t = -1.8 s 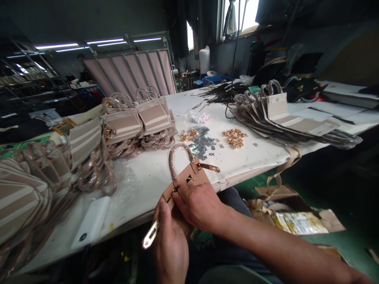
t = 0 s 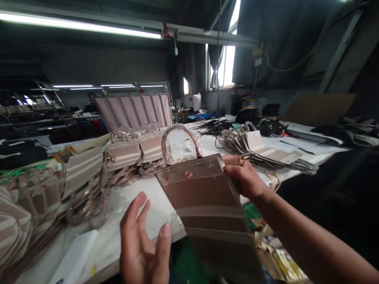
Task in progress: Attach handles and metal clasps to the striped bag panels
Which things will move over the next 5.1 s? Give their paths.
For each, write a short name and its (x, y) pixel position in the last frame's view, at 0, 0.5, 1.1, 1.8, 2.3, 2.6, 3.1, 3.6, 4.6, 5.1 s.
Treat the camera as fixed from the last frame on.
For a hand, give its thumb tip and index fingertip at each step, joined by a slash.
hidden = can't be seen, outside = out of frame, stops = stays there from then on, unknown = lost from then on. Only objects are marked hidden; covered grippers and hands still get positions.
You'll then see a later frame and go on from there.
striped beige bag panel with handles and clasps: (210, 225) (213, 247) (207, 226) (211, 224) (209, 224) (208, 220) (206, 222) (208, 225) (190, 229) (187, 225)
flat metal hand tool: hidden hidden hidden (188, 197) (186, 212) (184, 208) (172, 211) (183, 209) hidden hidden
left hand: (166, 220)/(141, 199) (161, 246)/(161, 228) (180, 242)/(188, 241) (186, 227)/(188, 230) (185, 226)/(188, 229) (184, 227)/(186, 229) (184, 229)/(186, 230) (184, 228)/(186, 230) (190, 238)/(184, 224) (189, 238)/(183, 228)
right hand: (223, 168)/(218, 171) (198, 203)/(194, 209) (186, 205)/(185, 209) (190, 182)/(191, 189) (192, 189)/(197, 202) (175, 204)/(184, 214) (158, 215)/(173, 219) (175, 204)/(185, 217) unknown

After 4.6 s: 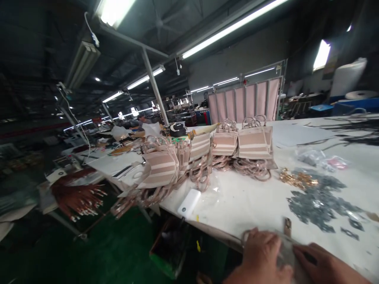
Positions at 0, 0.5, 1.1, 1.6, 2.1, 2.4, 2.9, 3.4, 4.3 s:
striped beige bag panel with handles and clasps: (296, 264) (289, 253) outside outside outside outside outside outside outside
left hand: (295, 275)/(285, 249) (291, 272)/(280, 250) (281, 250)/(282, 230) (277, 239)/(283, 227) (278, 239)/(283, 227) (275, 240)/(282, 227) (275, 241)/(283, 227) stops

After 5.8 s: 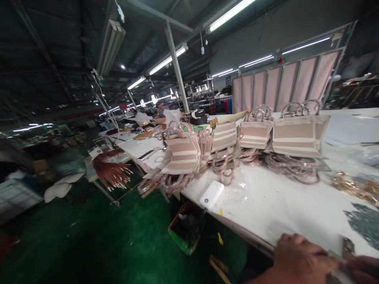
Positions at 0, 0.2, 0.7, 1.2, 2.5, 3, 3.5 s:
striped beige bag panel with handles and clasps: (340, 275) (340, 276) (335, 267) outside outside outside outside
flat metal hand tool: hidden hidden hidden hidden (376, 231) (364, 228) outside
left hand: outside/(346, 265) outside/(347, 266) (347, 283)/(331, 262) (348, 274)/(331, 260) (340, 252)/(329, 244) unknown

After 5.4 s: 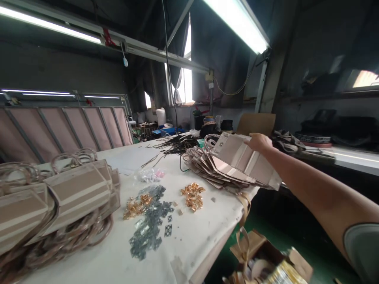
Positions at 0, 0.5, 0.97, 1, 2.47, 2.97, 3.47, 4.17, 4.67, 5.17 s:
striped beige bag panel with handles and clasps: (243, 159) (244, 168) (245, 176) stops

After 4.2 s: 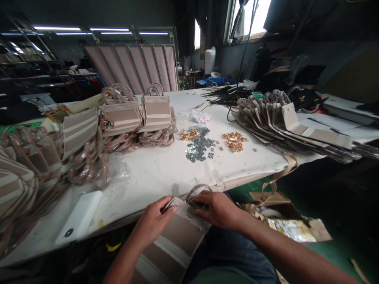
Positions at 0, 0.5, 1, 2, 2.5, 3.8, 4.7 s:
striped beige bag panel with handles and strap: (169, 248) (172, 258) (167, 244) (158, 230) (159, 227) (164, 223) (160, 224)
left hand: (177, 207)/(178, 205) (183, 224)/(186, 214) (185, 200)/(186, 199) (178, 184)/(183, 181) (178, 186)/(181, 183) (187, 200)/(185, 184) (187, 200)/(185, 184)
right hand: (196, 212)/(190, 205) (199, 232)/(204, 241) (200, 219)/(206, 228) (195, 195)/(196, 193) (191, 186)/(193, 186) (195, 186)/(190, 183) (195, 187)/(190, 184)

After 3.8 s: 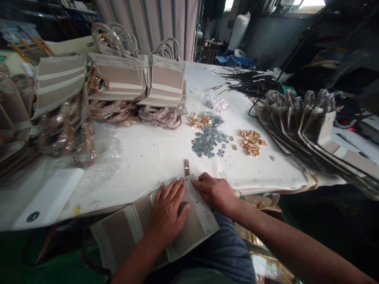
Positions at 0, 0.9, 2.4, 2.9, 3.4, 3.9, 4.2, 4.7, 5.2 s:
small grey metal backing plate: hidden hidden (195, 174) (196, 192) (199, 198) (200, 196) (199, 197) (199, 196) (195, 197)
right hand: (199, 189)/(192, 182) (198, 190)/(193, 184) (202, 174)/(201, 177) (202, 200)/(202, 205) (204, 207)/(202, 208) (202, 207)/(196, 200) (202, 205)/(197, 199) (200, 205)/(198, 201) (198, 207)/(195, 198)

